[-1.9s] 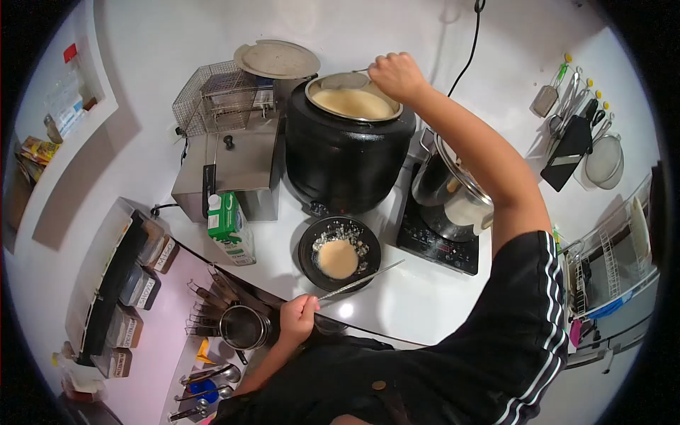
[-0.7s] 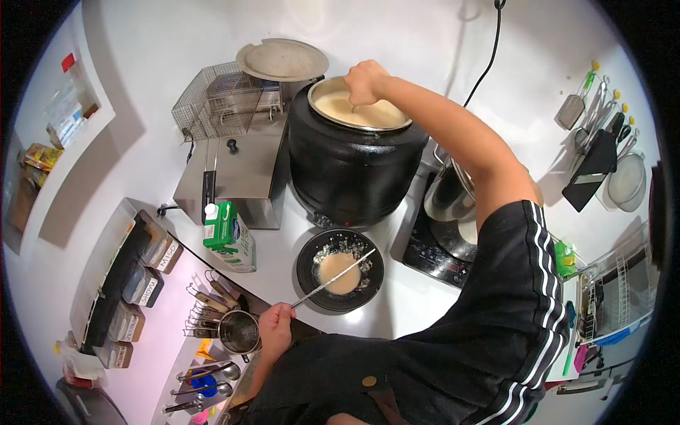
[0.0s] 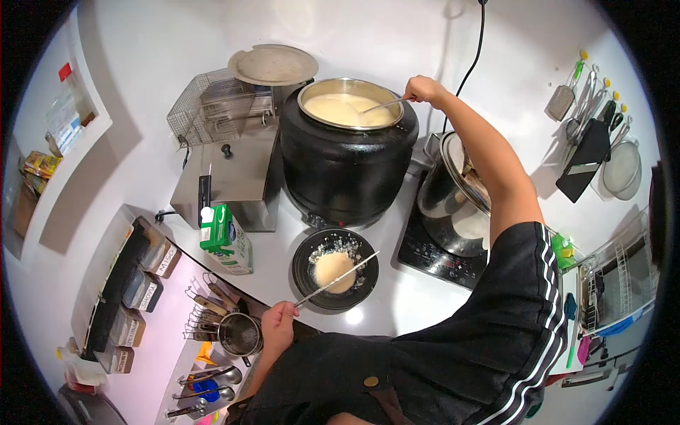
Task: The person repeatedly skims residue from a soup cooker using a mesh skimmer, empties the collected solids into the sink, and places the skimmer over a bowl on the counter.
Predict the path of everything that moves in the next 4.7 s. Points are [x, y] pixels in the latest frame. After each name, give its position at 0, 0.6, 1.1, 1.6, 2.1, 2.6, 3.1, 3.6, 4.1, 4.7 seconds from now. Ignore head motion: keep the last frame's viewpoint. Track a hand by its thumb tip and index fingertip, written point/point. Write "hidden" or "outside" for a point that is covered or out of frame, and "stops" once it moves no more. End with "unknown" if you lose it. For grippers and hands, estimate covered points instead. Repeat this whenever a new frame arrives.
long-handled mesh skimmer: [363, 112] [353, 108] [365, 107] [369, 100] [371, 102] [372, 100] [375, 94] [378, 82] [389, 99] [397, 107]
thin twisted metal bar spoon: [337, 279] [336, 280] [339, 281] [340, 280] [340, 280] [340, 280] [341, 281] [340, 287] [331, 299] [300, 285]
left hand: [291, 304]/[295, 315] [289, 305]/[293, 318] [291, 306]/[295, 318] [292, 305]/[296, 317] [292, 305]/[296, 317] [292, 305]/[296, 317] [293, 306]/[297, 317] [291, 310]/[294, 322] [280, 317]/[285, 329] [269, 299]/[275, 307]
right hand: [411, 101]/[416, 102] [413, 99]/[421, 103] [425, 97]/[434, 101] [433, 96]/[441, 100] [433, 93]/[441, 98] [436, 94]/[446, 99] [440, 92]/[448, 98] [446, 101]/[454, 106] [451, 120]/[458, 129] [454, 123]/[453, 132]

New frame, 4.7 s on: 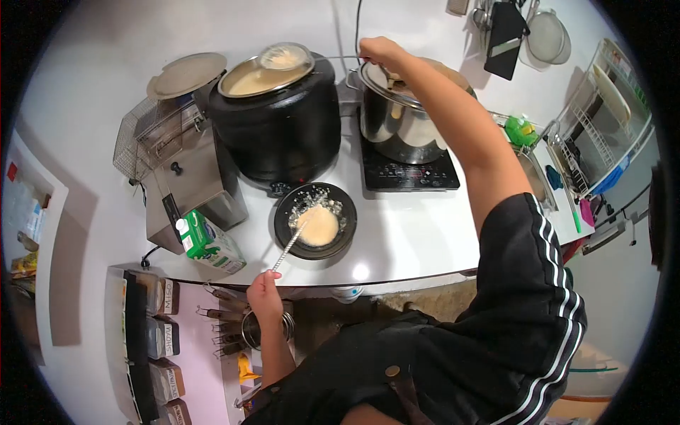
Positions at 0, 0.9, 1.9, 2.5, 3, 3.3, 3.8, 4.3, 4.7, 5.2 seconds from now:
long-handled mesh skimmer: [305, 57] [542, 187] hidden [541, 174] [492, 97] [273, 42] [252, 74] [282, 72] [275, 82] [288, 69]
thin twisted metal bar spoon: [289, 245] [518, 186] [515, 191] [517, 182] [443, 188] [328, 204] [319, 214] stops
left hand: [268, 272]/[277, 278] [510, 186]/[504, 188] [511, 186]/[507, 186] [510, 181]/[505, 184] [418, 217]/[419, 226] [299, 245]/[305, 250] [289, 250]/[294, 256] [290, 251]/[296, 258] stops
right hand: [360, 48]/[363, 56] [555, 192]/[556, 194] [559, 188]/[559, 188] [562, 193]/[563, 195] [530, 149]/[529, 154] [331, 23]/[336, 23] [261, 62]/[263, 61] [281, 61]/[278, 58] [275, 71]/[281, 74] [307, 51]/[313, 52]

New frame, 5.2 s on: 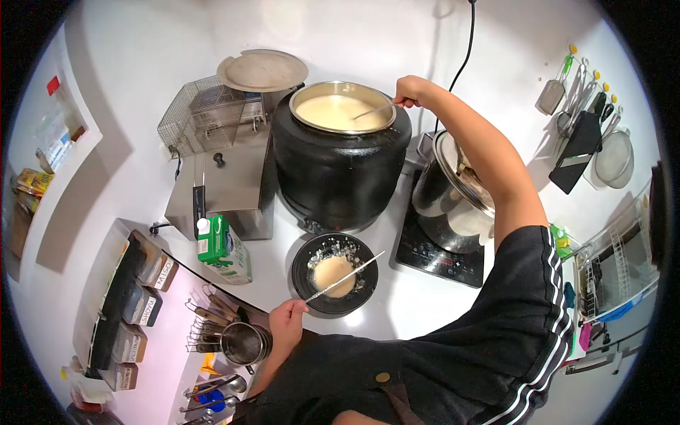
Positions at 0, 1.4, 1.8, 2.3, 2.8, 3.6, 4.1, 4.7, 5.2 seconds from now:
long-handled mesh skimmer: [368, 113] [361, 108] [360, 106] [365, 108] [366, 101] [368, 105] [384, 102] [376, 113] [426, 110]
thin twisted metal bar spoon: [344, 277] [351, 280] [352, 281] [353, 279] [352, 280] [351, 280] [339, 281] [318, 281] [375, 287]
left hand: [301, 303]/[303, 310] [306, 304]/[309, 311] [307, 303]/[310, 311] [308, 303]/[310, 311] [307, 302]/[310, 310] [306, 302]/[309, 309] [294, 304]/[297, 311] [276, 297]/[279, 306] [327, 305]/[327, 313]
right hand: [393, 101]/[399, 105] [423, 102]/[430, 109] [426, 101]/[434, 106] [428, 100]/[435, 106] [430, 101]/[436, 106] [432, 104]/[440, 109] [449, 114]/[455, 121] [442, 129]/[447, 139] [484, 148]/[483, 155]

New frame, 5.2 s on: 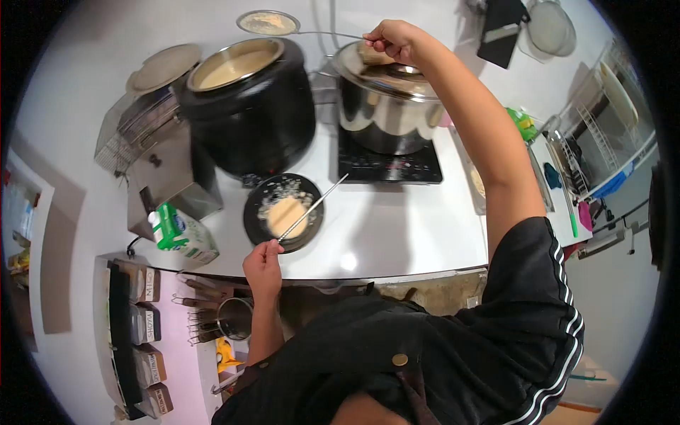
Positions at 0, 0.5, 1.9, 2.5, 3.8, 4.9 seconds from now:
long-handled mesh skimmer: [290, 28] [540, 116] hidden hidden [213, 44] [244, 69]
thin twisted metal bar spoon: [312, 208] [497, 182] [507, 182] [507, 179] [284, 206] [266, 201]
left hand: [272, 242]/[277, 250] [490, 182]/[483, 188] [500, 176]/[495, 177] [500, 177]/[496, 176] [248, 242]/[256, 253] [233, 241]/[241, 249]
right hand: [365, 36]/[367, 42] [570, 157]/[569, 161] [555, 191]/[556, 192] [556, 196]/[556, 196] [245, 17]/[250, 16] [236, 54]/[242, 55]

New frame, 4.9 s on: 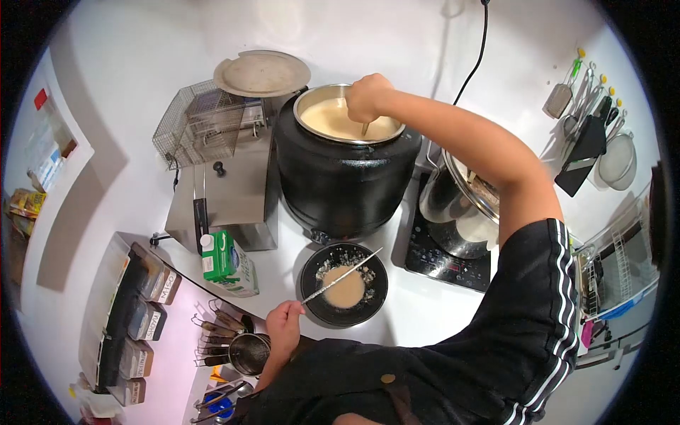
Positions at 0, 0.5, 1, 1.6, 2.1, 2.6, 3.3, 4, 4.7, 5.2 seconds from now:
long-handled mesh skimmer: [364, 129] [371, 118] [353, 121] [358, 116] [370, 117] [374, 108] [380, 112] [387, 107] [412, 132] [564, 269]
thin twisted metal bar spoon: [342, 276] [341, 280] [353, 281] [351, 280] [356, 279] [356, 279] [356, 280] [353, 290] [340, 275] [533, 300]
right hand: [364, 109]/[366, 110] [393, 107]/[396, 110] [411, 107]/[418, 112] [421, 108]/[430, 115] [437, 110]/[445, 115] [439, 108]/[448, 114] [446, 111]/[454, 118] [456, 123]/[463, 131] [485, 165]/[487, 177] [580, 299]/[576, 306]

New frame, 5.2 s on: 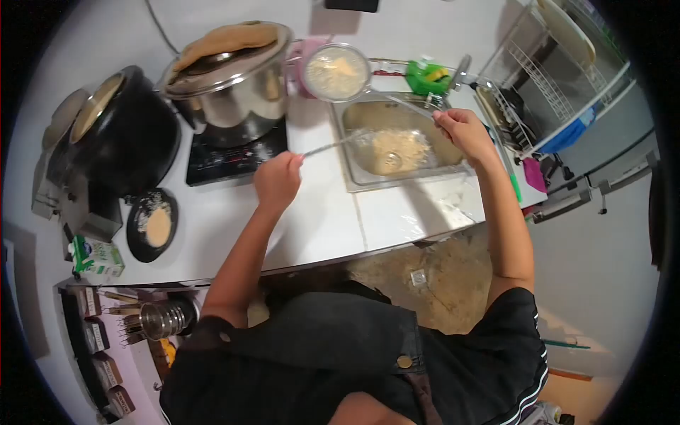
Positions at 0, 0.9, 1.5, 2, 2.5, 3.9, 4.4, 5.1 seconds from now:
long-handled mesh skimmer: [359, 84] [437, 146] [434, 144] [397, 99] [62, 107] [101, 109] [93, 112] [81, 109]
thin twisted metal bar spoon: [331, 146] [402, 139] [402, 138] [325, 151] [125, 214] [127, 228] stops
left hand: [299, 156]/[294, 164] [391, 139]/[388, 139] [391, 137]/[385, 138] [303, 162]/[305, 169] [113, 250]/[119, 252] [114, 265]/[121, 268] stops
right hand: [431, 113]/[434, 128] [465, 153]/[465, 152] [460, 158]/[461, 157] [445, 149]/[443, 152] [76, 77]/[77, 76] [108, 70]/[113, 69] [111, 69]/[115, 67] [88, 77]/[89, 74]

